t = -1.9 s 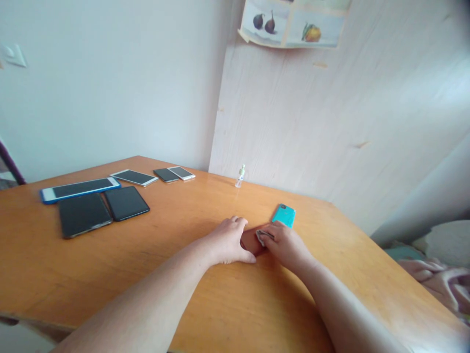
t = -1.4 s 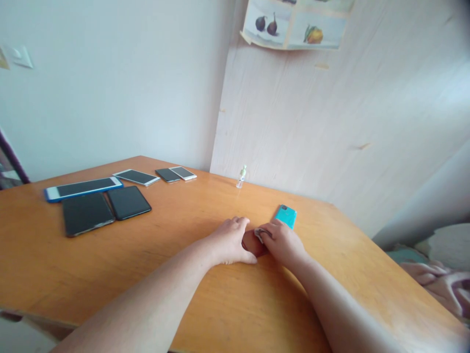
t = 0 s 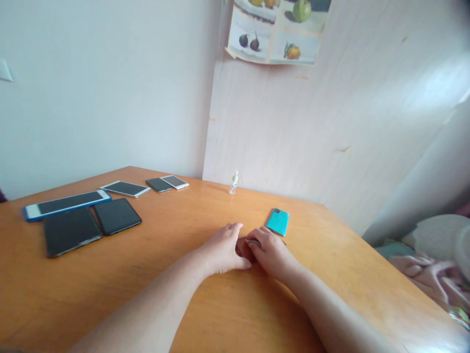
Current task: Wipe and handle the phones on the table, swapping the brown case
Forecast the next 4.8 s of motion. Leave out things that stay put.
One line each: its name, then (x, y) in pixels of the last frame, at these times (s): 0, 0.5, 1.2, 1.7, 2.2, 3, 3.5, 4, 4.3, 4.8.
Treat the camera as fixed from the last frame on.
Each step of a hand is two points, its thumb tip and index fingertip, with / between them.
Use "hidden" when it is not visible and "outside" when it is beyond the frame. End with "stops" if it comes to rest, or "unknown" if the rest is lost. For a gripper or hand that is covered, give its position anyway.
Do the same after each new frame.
translucent brown phone case: (245, 248) (249, 243) (252, 240) (249, 242) (247, 247) (265, 238) (248, 238) (246, 230) (257, 233) (242, 222)
small grey cleaning cloth: (251, 242) (258, 264) hidden hidden (254, 243) (239, 251) (249, 244) (259, 222) (271, 219) (267, 244)
left hand: (250, 266)/(244, 226) (249, 265)/(243, 227) (245, 261)/(241, 241) (247, 267)/(240, 244) (249, 271)/(239, 248) (252, 269)/(234, 245) (244, 258)/(238, 234) (241, 241)/(244, 227) (241, 244)/(249, 229) (228, 226)/(229, 219)
right hand: (256, 240)/(252, 240) (258, 249)/(257, 254) (270, 240)/(269, 243) (263, 241)/(263, 245) (259, 242)/(255, 245) (248, 248)/(237, 249) (253, 245)/(245, 246) (259, 230)/(252, 226) (273, 221)/(267, 226) (268, 236)/(269, 244)

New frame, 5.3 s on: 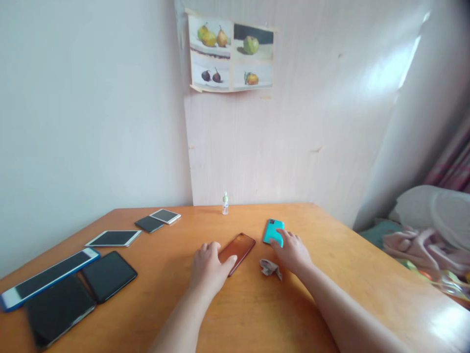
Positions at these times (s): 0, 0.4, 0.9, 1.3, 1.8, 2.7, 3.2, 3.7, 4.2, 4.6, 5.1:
translucent brown phone case: (237, 252) (239, 251) (235, 242) (231, 252) (234, 260) (240, 270) (240, 276) (237, 271) hidden hidden hidden
teal-backed smartphone: (274, 232) (273, 231) (270, 229) (276, 225) (287, 231) (248, 260) (242, 256) (238, 253) (236, 245) (234, 240) (238, 239)
left hand: (231, 258)/(221, 253) (237, 267)/(228, 257) (224, 244)/(224, 254) (218, 251)/(221, 249) (224, 260)/(223, 259) (231, 265)/(234, 263) (233, 268)/(237, 263) (232, 261)/(237, 261) (234, 250)/(232, 241) (230, 246)/(226, 235) (234, 244)/(234, 235)
right hand: (273, 241)/(277, 232) (262, 241)/(276, 239) (268, 242)/(272, 234) (284, 238)/(282, 229) (297, 237)/(295, 240) (263, 266)/(263, 265) (254, 261)/(255, 259) (251, 260)/(251, 257) (245, 253)/(245, 248) (251, 242)/(249, 243) (248, 255)/(245, 259)

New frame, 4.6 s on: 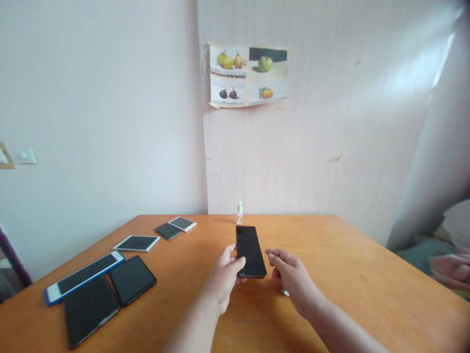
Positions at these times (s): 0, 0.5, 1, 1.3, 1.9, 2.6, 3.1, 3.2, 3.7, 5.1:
teal-backed smartphone: (250, 251) (264, 248) (267, 249) (269, 248) (265, 256) (279, 289) (276, 280) (277, 278) (273, 264) (268, 255)
left hand: (247, 258)/(242, 246) (251, 255)/(250, 246) (254, 262)/(249, 247) (256, 265)/(248, 246) (249, 250)/(250, 245) (257, 257)/(256, 247) (262, 261)/(263, 262) (264, 264)/(264, 266) (260, 262)/(261, 258) (260, 261)/(260, 250)
right hand: (269, 255)/(266, 256) (266, 269)/(263, 273) (267, 267)/(265, 272) (267, 267)/(264, 270) (263, 272)/(261, 278) (273, 256)/(265, 259) (277, 251)/(270, 253) (279, 249)/(271, 252) (271, 257)/(269, 271) (254, 285)/(273, 247)

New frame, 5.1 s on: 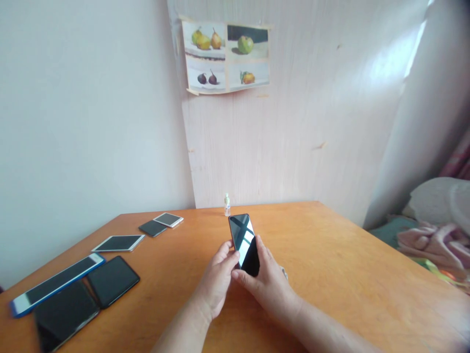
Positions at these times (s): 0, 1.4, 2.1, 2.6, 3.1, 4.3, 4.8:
teal-backed smartphone: (245, 244) (313, 218) (313, 219) (313, 220) (319, 226) stops
left hand: (243, 251)/(244, 240) (252, 270)/(250, 259) (252, 271)/(251, 260) (253, 274)/(253, 262) (254, 271)/(252, 261) (209, 256)/(198, 252) (170, 266)/(141, 270)
right hand: (238, 274)/(257, 236) (313, 228)/(321, 217) (311, 225)/(322, 218) (311, 221)/(326, 216) unknown

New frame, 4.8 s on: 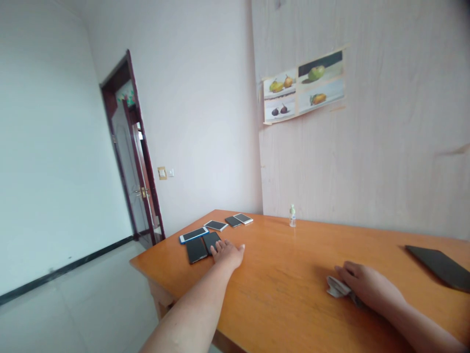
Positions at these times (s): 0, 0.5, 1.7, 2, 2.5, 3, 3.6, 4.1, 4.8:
phone in black cartoon case: (211, 241) (211, 241) (211, 240) (210, 239) (210, 236) (231, 239) (283, 234) (312, 257) (308, 254)
left hand: (243, 245)/(226, 242) (247, 250)/(230, 245) (233, 243)/(231, 243) (228, 244)/(227, 243) (229, 244)/(225, 239) (225, 238)/(227, 236) (273, 234)/(271, 232) (295, 250)/(296, 248) (301, 250)/(299, 248)
right hand: (335, 269)/(347, 285) (336, 269)/(348, 284) (336, 269)/(347, 285) (336, 269)/(346, 283) (336, 268)/(346, 283) (336, 268)/(345, 282) (323, 270)/(336, 284) (338, 249)/(334, 259) (332, 250)/(330, 255)

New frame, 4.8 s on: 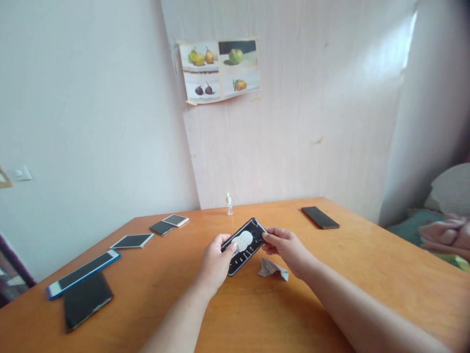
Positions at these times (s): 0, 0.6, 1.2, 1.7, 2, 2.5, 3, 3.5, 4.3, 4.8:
right hand: (262, 234)/(261, 237) (263, 237)/(270, 239) (263, 238)/(271, 241) (260, 238)/(264, 242) (256, 239)/(254, 240) (258, 246)/(259, 249) (258, 247)/(256, 244) stops

